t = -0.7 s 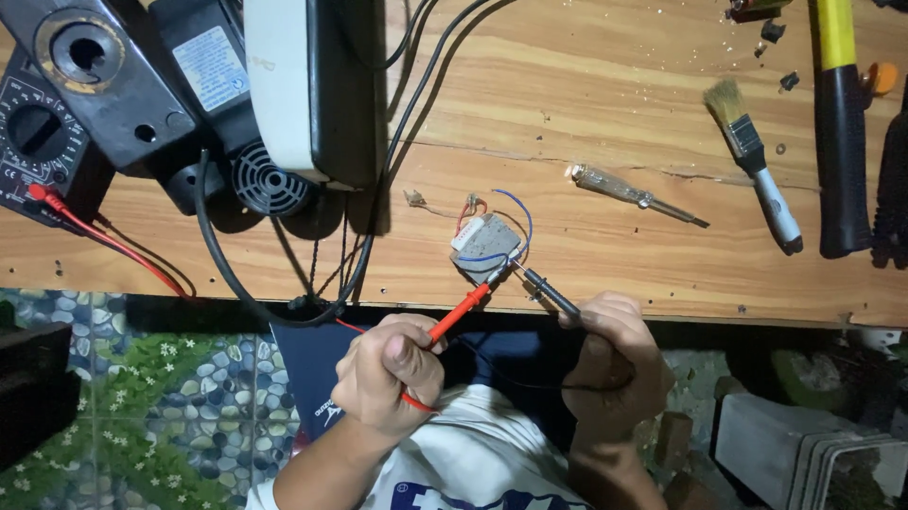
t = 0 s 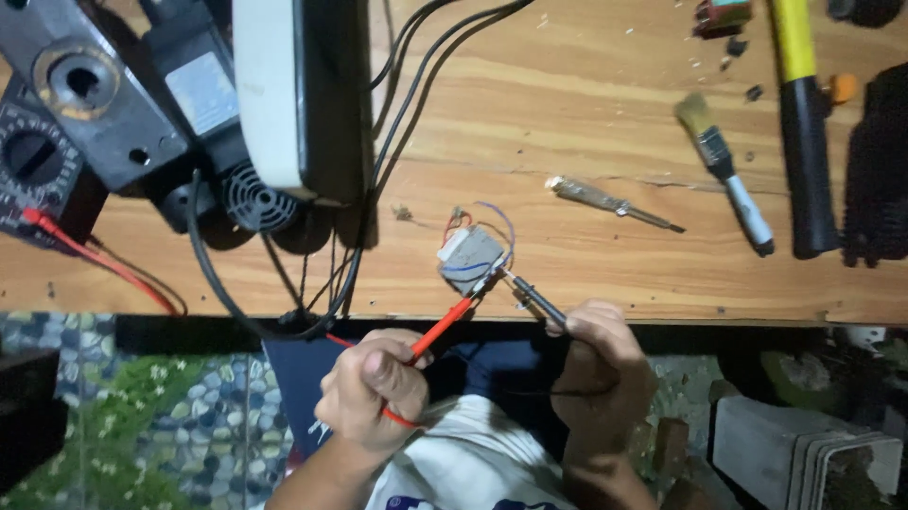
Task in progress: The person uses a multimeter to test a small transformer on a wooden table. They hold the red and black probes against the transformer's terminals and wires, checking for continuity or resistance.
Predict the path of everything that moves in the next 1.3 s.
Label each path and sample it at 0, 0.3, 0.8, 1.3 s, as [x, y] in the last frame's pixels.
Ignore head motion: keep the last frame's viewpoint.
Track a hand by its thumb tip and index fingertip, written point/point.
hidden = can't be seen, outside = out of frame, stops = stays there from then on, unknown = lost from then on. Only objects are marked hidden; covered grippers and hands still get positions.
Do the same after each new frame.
red multimeter probe: [440, 327] [438, 357] [438, 421] [390, 484]
black multimeter probe: [542, 303] [531, 309] [470, 373] [363, 438]
left hand: [375, 356]/[401, 353] [366, 375]/[400, 377] [424, 430]/[438, 413] [413, 495]/[377, 482]
right hand: [578, 346]/[573, 330] [543, 357]/[547, 349] [465, 407]/[456, 404] [388, 481]/[367, 470]

